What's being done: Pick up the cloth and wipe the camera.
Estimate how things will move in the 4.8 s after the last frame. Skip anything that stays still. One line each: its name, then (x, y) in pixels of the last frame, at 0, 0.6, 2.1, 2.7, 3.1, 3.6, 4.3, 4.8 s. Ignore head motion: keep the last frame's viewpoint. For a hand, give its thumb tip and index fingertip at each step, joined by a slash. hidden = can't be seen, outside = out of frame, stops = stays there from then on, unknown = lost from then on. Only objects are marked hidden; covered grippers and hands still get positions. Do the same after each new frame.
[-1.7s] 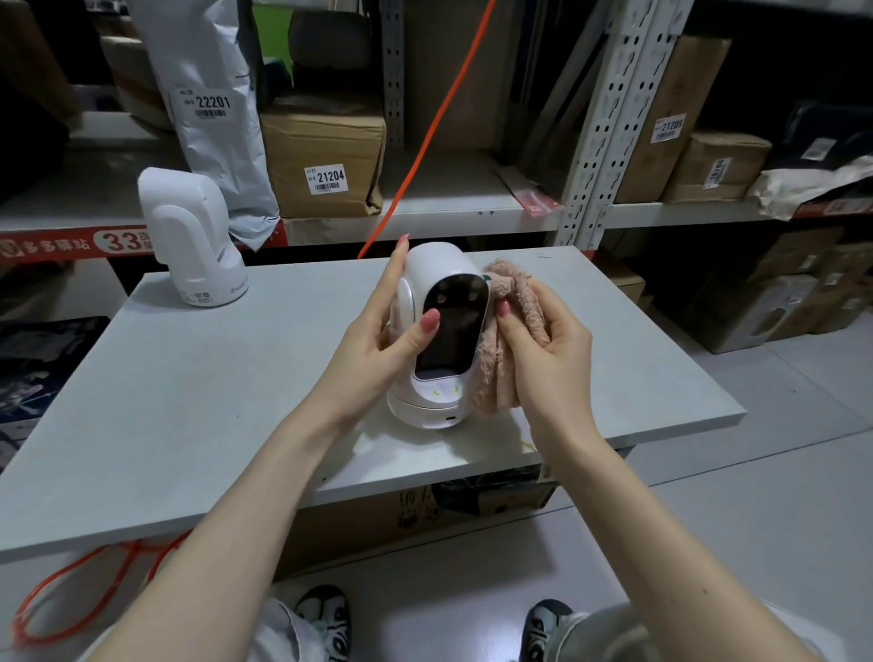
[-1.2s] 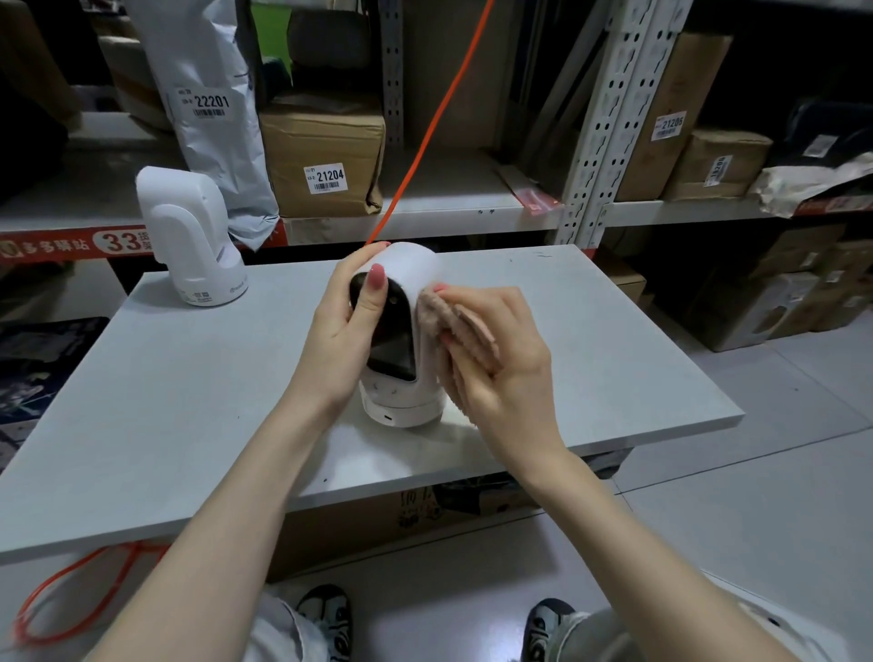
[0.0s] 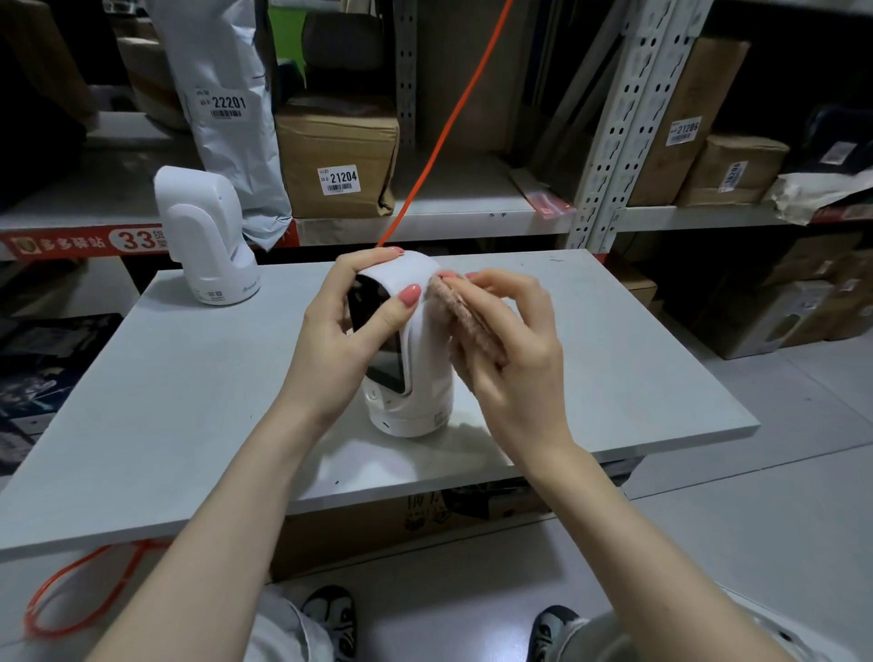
white security camera: (406, 344) (389, 339) (386, 342) (396, 349) (387, 340) (381, 335) (389, 335) (372, 330)
pinkish-beige cloth: (468, 328) (441, 332) (437, 347) (465, 344) (463, 379) (463, 385) (432, 355) (421, 367)
left hand: (412, 291)/(405, 257) (386, 279)/(381, 251) (370, 286)/(372, 254) (391, 298)/(391, 260) (372, 279)/(372, 252) (357, 271)/(355, 244) (382, 270)/(357, 215) (340, 260)/(336, 233)
right hand: (458, 319)/(455, 272) (432, 325)/(436, 283) (429, 337)/(428, 303) (449, 319)/(455, 288) (447, 347)/(444, 329) (447, 356)/(444, 340) (419, 339)/(419, 315) (407, 353)/(402, 330)

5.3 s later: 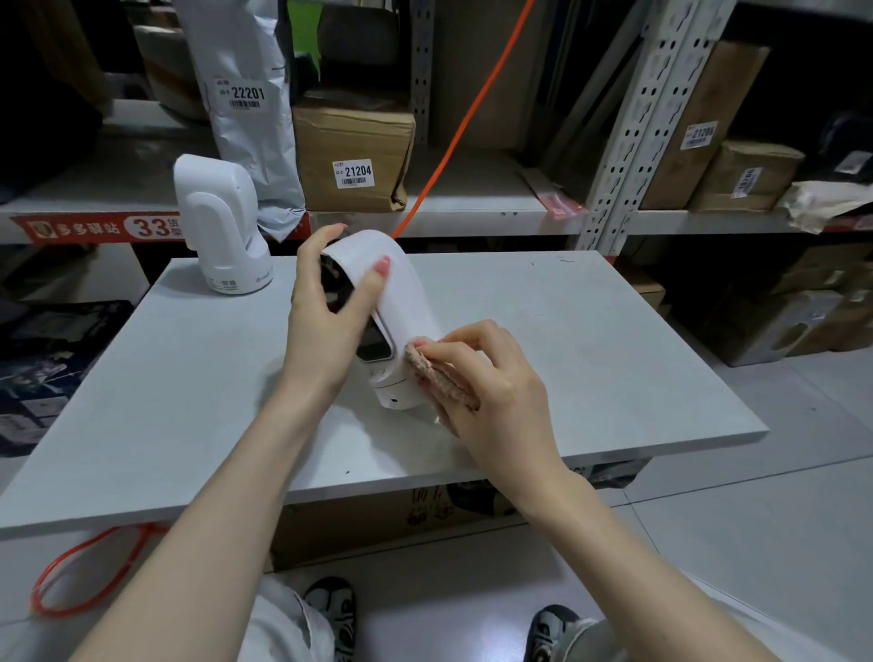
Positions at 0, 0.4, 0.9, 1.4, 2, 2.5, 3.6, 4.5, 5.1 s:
white security camera: (386, 318) (391, 321) (392, 327) (392, 327) (376, 322) (377, 321) (396, 328) (369, 328) (356, 324)
pinkish-beige cloth: (439, 382) (458, 358) (467, 368) (468, 374) (454, 366) (463, 367) (471, 385) (436, 377) (411, 372)
left hand: (381, 263)/(348, 226) (417, 299)/(355, 219) (415, 309)/(344, 217) (411, 308)/(354, 251) (393, 289)/(324, 265) (394, 286)/(323, 270) (422, 322)/(352, 227) (396, 312)/(358, 229) (393, 340)/(336, 237)
right hand: (427, 372)/(421, 345) (444, 344)/(440, 320) (457, 332)/(455, 315) (459, 339)/(457, 324) (440, 352)/(438, 334) (457, 346)/(452, 326) (460, 351)/(457, 334) (419, 355)/(413, 332) (401, 361)/(390, 331)

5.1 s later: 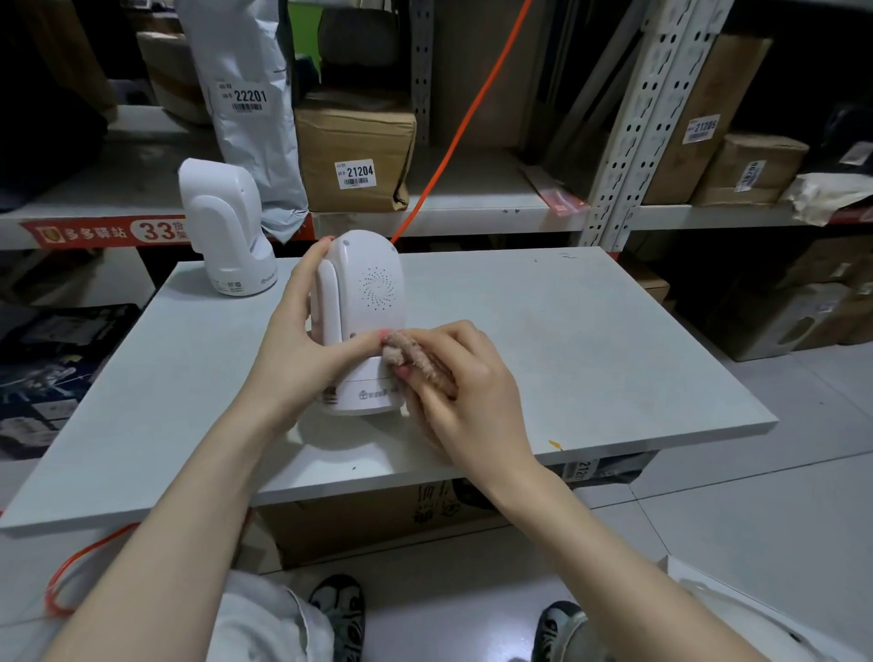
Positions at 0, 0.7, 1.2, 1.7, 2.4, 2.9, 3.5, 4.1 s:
white security camera: (360, 322) (393, 325) (387, 321) (359, 301) (364, 307) (355, 308) (379, 303) (412, 312)
pinkish-beige cloth: (416, 369) (435, 374) (430, 371) (395, 379) (450, 347) (384, 381) (476, 370) (486, 372)
left hand: (398, 337)/(340, 236) (425, 325)/(356, 232) (420, 316)/(353, 236) (379, 293)/(302, 242) (375, 291)/(295, 247) (368, 284)/(287, 264) (391, 296)/(313, 231) (439, 312)/(372, 217)
right hand: (406, 358)/(395, 329) (428, 370)/(420, 340) (422, 367)/(414, 344) (404, 362)/(392, 348) (450, 330)/(438, 305) (394, 373)/(382, 362) (469, 336)/(458, 309) (479, 329)/(472, 310)

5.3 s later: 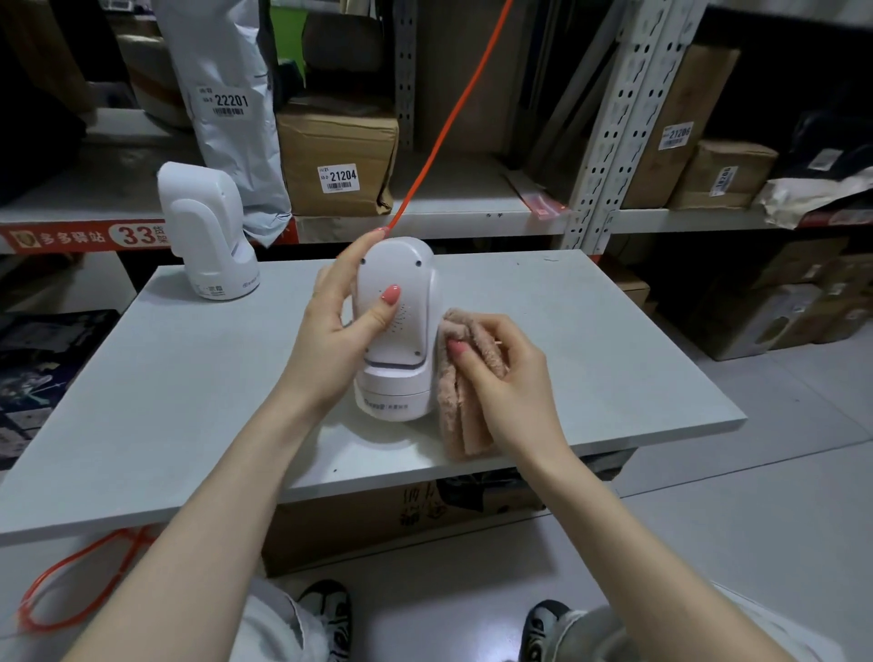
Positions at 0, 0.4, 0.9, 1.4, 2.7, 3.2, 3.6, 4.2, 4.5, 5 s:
white security camera: (396, 329) (385, 338) (376, 337) (375, 338) (374, 333) (355, 323) (362, 321) (369, 320) (344, 290) (363, 296)
pinkish-beige cloth: (464, 375) (448, 339) (439, 333) (432, 331) (428, 339) (413, 346) (430, 357) (447, 368) (413, 376) (453, 323)
left hand: (404, 288)/(393, 230) (405, 298)/(379, 246) (393, 294)/(362, 250) (392, 291)/(365, 247) (390, 279)/(359, 244) (364, 271)/(325, 242) (408, 346)/(355, 289) (420, 363)/(359, 309) (362, 283)/(369, 290) (368, 270)/(397, 287)
right hand: (452, 340)/(448, 320) (431, 308)/(437, 289) (428, 319)/(428, 291) (422, 323)/(422, 287) (419, 327)/(415, 300) (405, 339)/(397, 309) (423, 344)/(414, 317) (436, 361)/(428, 333) (415, 359)/(406, 340) (430, 308)/(448, 277)

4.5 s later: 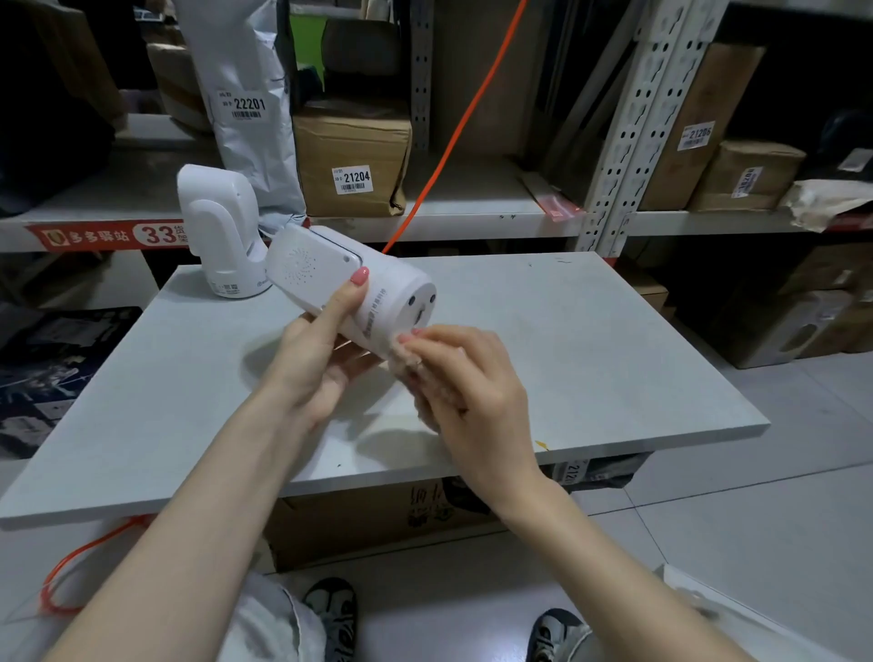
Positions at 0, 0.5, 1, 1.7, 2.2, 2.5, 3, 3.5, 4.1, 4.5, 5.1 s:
white security camera: (352, 288) (370, 294) (364, 289) (375, 287) (369, 276) (376, 285) (370, 293) (381, 294) (380, 291) (369, 285) (370, 282)
pinkish-beige cloth: (417, 374) (459, 323) (464, 308) (475, 311) (481, 327) (479, 311) (463, 316) (470, 308) (468, 311) (448, 334) (455, 332)
left hand: (368, 281)/(377, 288) (374, 268)/(405, 286) (370, 264)/(397, 279) (383, 263)/(401, 273) (363, 258)/(389, 264) (380, 262)/(405, 275) (358, 257)/(392, 285) (360, 260)/(406, 295) (359, 256)/(401, 288) (345, 255)/(391, 282) (353, 253)/(391, 277)
right hand: (419, 357)/(411, 338) (436, 306)/(455, 276) (446, 284)/(450, 258) (461, 272)/(469, 255) (465, 298)/(468, 280) (463, 284)/(470, 262) (448, 304)/(450, 279) (465, 299)/(462, 276) (458, 302)/(455, 281) (438, 319)/(436, 300) (444, 318)/(447, 296)

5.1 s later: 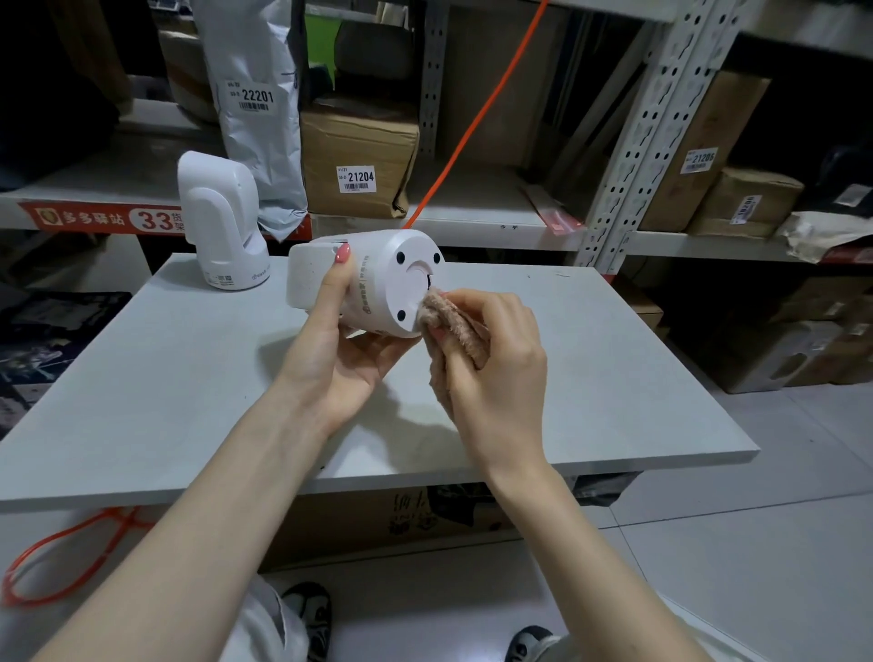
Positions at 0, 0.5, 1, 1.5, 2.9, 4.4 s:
white security camera: (367, 281) (366, 283) (376, 291) (379, 294) (413, 298) (397, 300)
pinkish-beige cloth: (450, 337) (445, 342) (442, 354) (442, 362) (497, 341) (484, 337)
left hand: (351, 250)/(388, 278) (352, 253)/(388, 277) (377, 263)/(411, 281) (381, 268)/(411, 282) (412, 266)/(444, 291) (406, 273)/(422, 288)
right hand: (439, 323)/(444, 300) (430, 329)/(434, 310) (429, 334)/(434, 308) (428, 345)/(434, 324) (483, 307)/(491, 292) (470, 320)/(473, 307)

